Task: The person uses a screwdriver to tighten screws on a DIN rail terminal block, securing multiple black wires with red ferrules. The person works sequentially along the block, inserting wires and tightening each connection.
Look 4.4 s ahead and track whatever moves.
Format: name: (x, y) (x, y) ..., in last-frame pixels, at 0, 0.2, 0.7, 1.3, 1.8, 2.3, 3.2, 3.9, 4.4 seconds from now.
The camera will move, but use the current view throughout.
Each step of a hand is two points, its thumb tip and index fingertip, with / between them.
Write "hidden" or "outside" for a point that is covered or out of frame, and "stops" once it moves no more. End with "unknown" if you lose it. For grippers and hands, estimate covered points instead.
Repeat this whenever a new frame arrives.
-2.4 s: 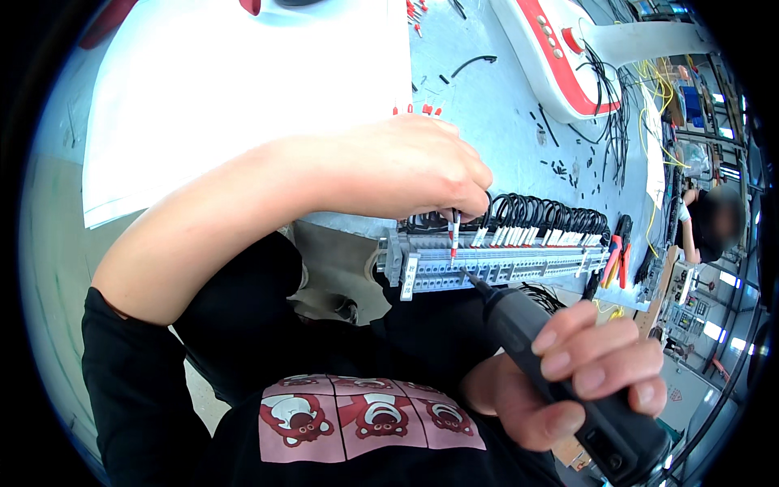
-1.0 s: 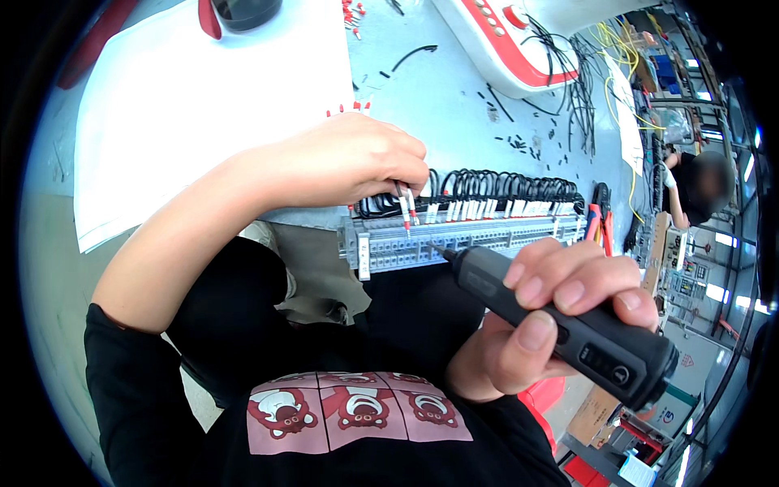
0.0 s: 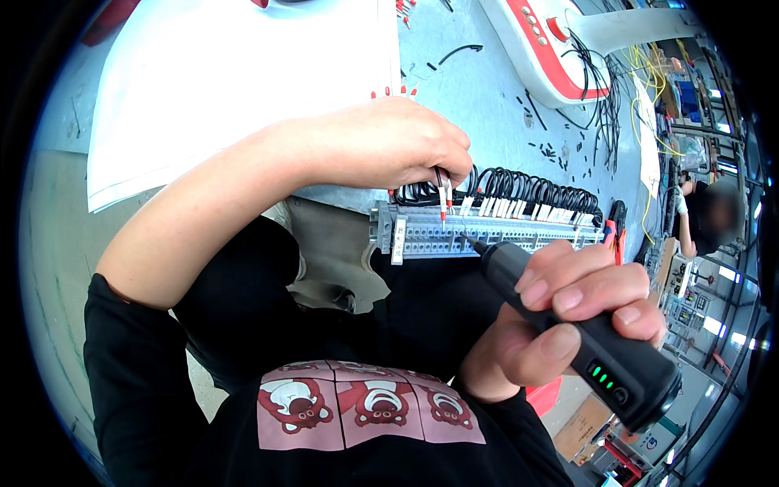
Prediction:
black electric screwdriver: (572, 326) (580, 321) (560, 300) (532, 281) (526, 283) (529, 286) (526, 286) (525, 296) (524, 303)
bunch of black wires with red ferrules: (443, 187) (446, 189) (443, 194) (401, 107) (409, 112) (412, 116) (415, 113) (413, 119) (416, 125)
left hand: (434, 180)/(442, 176) (436, 183)/(445, 183) (431, 173)/(436, 175) (434, 193)/(432, 184) (441, 199)/(438, 190) (442, 202)/(437, 192) (446, 200)/(445, 199) (442, 209)/(437, 207) (444, 214)/(442, 209)
right hand: (541, 341)/(629, 307) (547, 337)/(634, 307) (542, 349)/(634, 323) (575, 360)/(647, 335) (571, 359)/(645, 345) (570, 365)/(646, 349) (563, 375)/(639, 333) (570, 381)/(641, 354) (569, 383)/(642, 361)

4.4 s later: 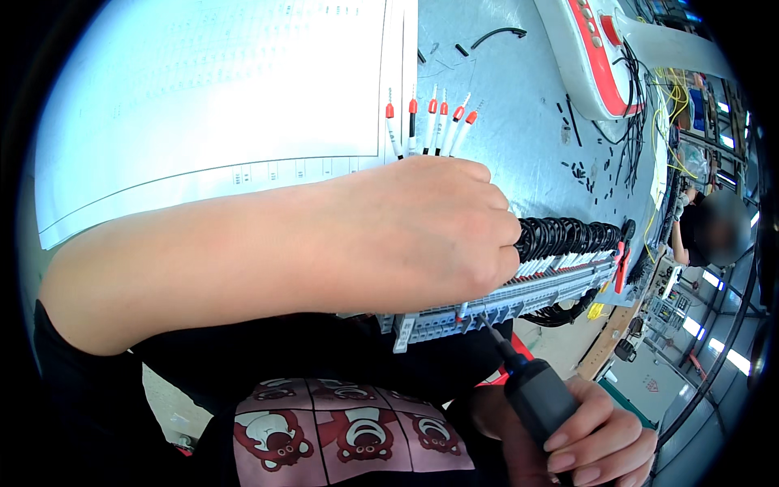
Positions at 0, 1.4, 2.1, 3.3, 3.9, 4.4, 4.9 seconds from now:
left hand: (458, 263)/(457, 260) (458, 266)/(459, 266) (461, 266)/(460, 263) (465, 262)/(455, 263) (464, 276)/(468, 274) (468, 280)/(464, 278) (461, 277)/(465, 278)
right hand: outside outside/(631, 482) outside/(629, 481) (537, 476)/(599, 478) outside/(594, 479) outside/(620, 484) outside/(631, 477)

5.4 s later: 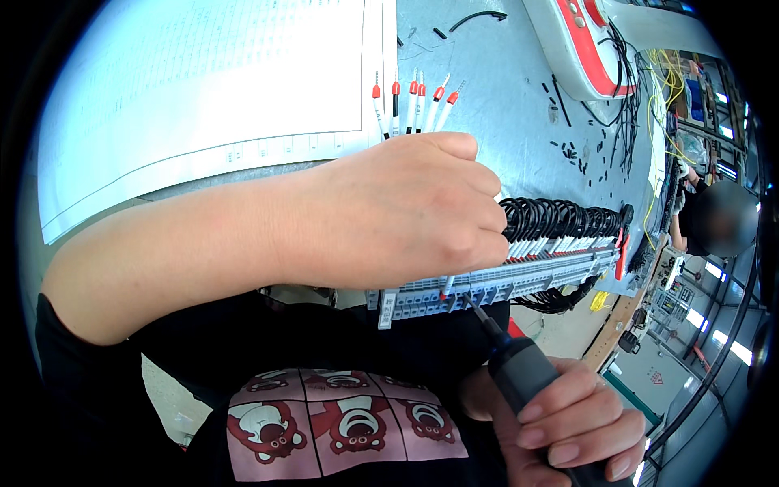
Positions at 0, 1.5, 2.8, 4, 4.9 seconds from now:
black electric screwdriver: (529, 384) (525, 388) (528, 379) (542, 407) (569, 426)
right hand: outside/(632, 466) outside/(621, 471) outside/(633, 462) outside/(627, 447) outside/(634, 435)

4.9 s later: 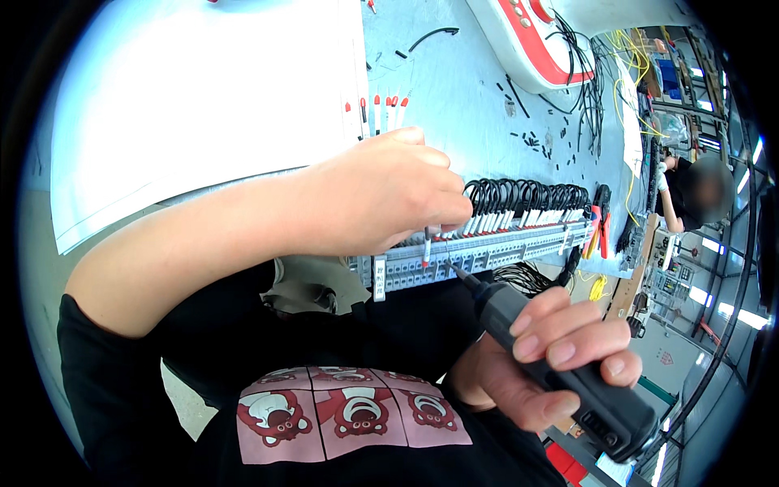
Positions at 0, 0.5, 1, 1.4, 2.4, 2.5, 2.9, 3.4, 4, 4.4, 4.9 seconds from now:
black electric screwdriver: (548, 359) (511, 329) (516, 337) (517, 336) (516, 334) (515, 336) (515, 328) (518, 333) (546, 336) (586, 351) (541, 355)
bunch of black wires with red ferrules: (381, 118) (387, 130) (371, 132) (382, 134) (377, 133) (376, 133) (385, 129) (399, 128) (365, 113) stops
left hand: (419, 222)/(434, 229) (423, 235)/(424, 237) (424, 233)/(432, 234) (420, 240)/(419, 234) (413, 236)/(417, 228) (417, 237)/(421, 229) (420, 232)/(419, 227) (425, 233)/(423, 233) (409, 202)/(421, 205) (416, 199)/(425, 205) (424, 201)/(420, 202)
right hand: (567, 423)/(619, 366) (561, 436)/(618, 386) (571, 432)/(622, 391) (572, 424)/(618, 395) (572, 422)/(616, 395) (569, 428)/(613, 396) (570, 420)/(620, 378) (576, 434)/(628, 387) (566, 421)/(633, 349) (598, 396)/(674, 323) (556, 407)/(646, 358)

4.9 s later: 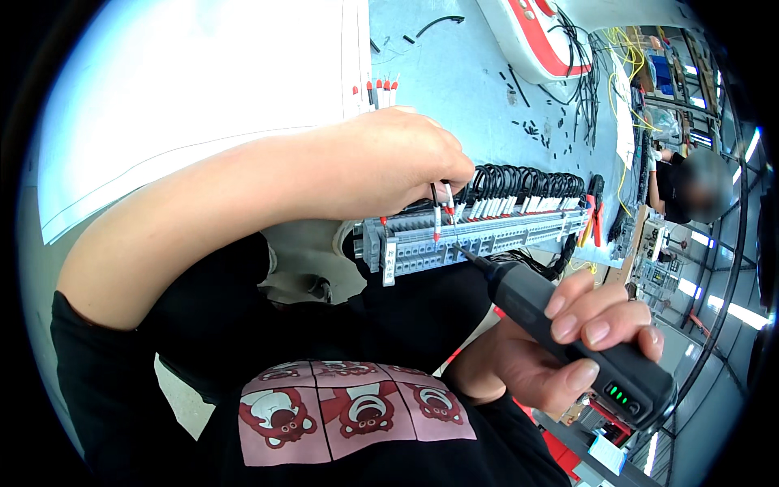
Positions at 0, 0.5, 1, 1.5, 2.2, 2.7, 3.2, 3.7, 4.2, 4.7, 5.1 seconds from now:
black electric screwdriver: (560, 331) (555, 334) (563, 325) (532, 307) (535, 312) (535, 310) (536, 311) (537, 323) (535, 319) stops
bunch of black wires with red ferrules: (380, 96) (380, 95) (381, 94) (378, 95) (388, 95) (391, 100) (384, 104) (386, 112) stops
left hand: (433, 183)/(429, 185) (435, 183)/(433, 183) (433, 189)/(438, 188) (416, 188)/(420, 186) (422, 199)/(425, 191) (429, 208)/(429, 197) (430, 210)/(429, 203) (422, 214)/(424, 210) (425, 219)/(426, 217) (422, 215)/(429, 211) (427, 223)/(436, 222)
right hand: (578, 380)/(656, 331) (578, 399)/(660, 347) (586, 389)/(660, 335) (596, 405)/(655, 359) (605, 393)/(655, 364) (602, 392)/(656, 363) (602, 389)/(654, 363) (599, 399)/(648, 376) (596, 402)/(651, 373) (596, 391)/(648, 372) (608, 385)/(645, 363)

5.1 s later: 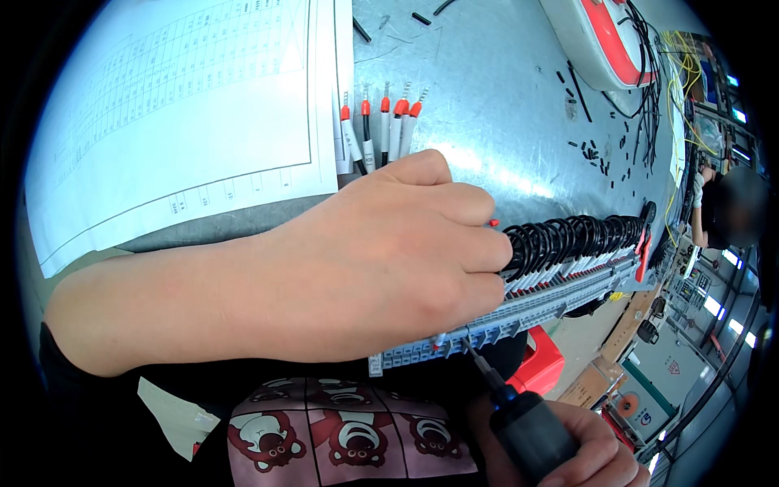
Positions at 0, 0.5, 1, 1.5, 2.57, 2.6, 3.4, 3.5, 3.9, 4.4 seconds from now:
black electric screwdriver: (534, 436) (533, 434) (535, 447) (531, 442) outside outside (518, 482) (519, 481) (517, 482) outside
bunch of black wires with red ferrules: (385, 134) (404, 131) (427, 131) (415, 123) (396, 125) (404, 122) (401, 128) stops
left hand: (432, 294)/(443, 296) (438, 295)/(434, 289) (445, 282)/(439, 277) (439, 278)/(440, 275) (437, 279)/(445, 281) (439, 280)/(448, 281) (447, 283)/(443, 283) stops

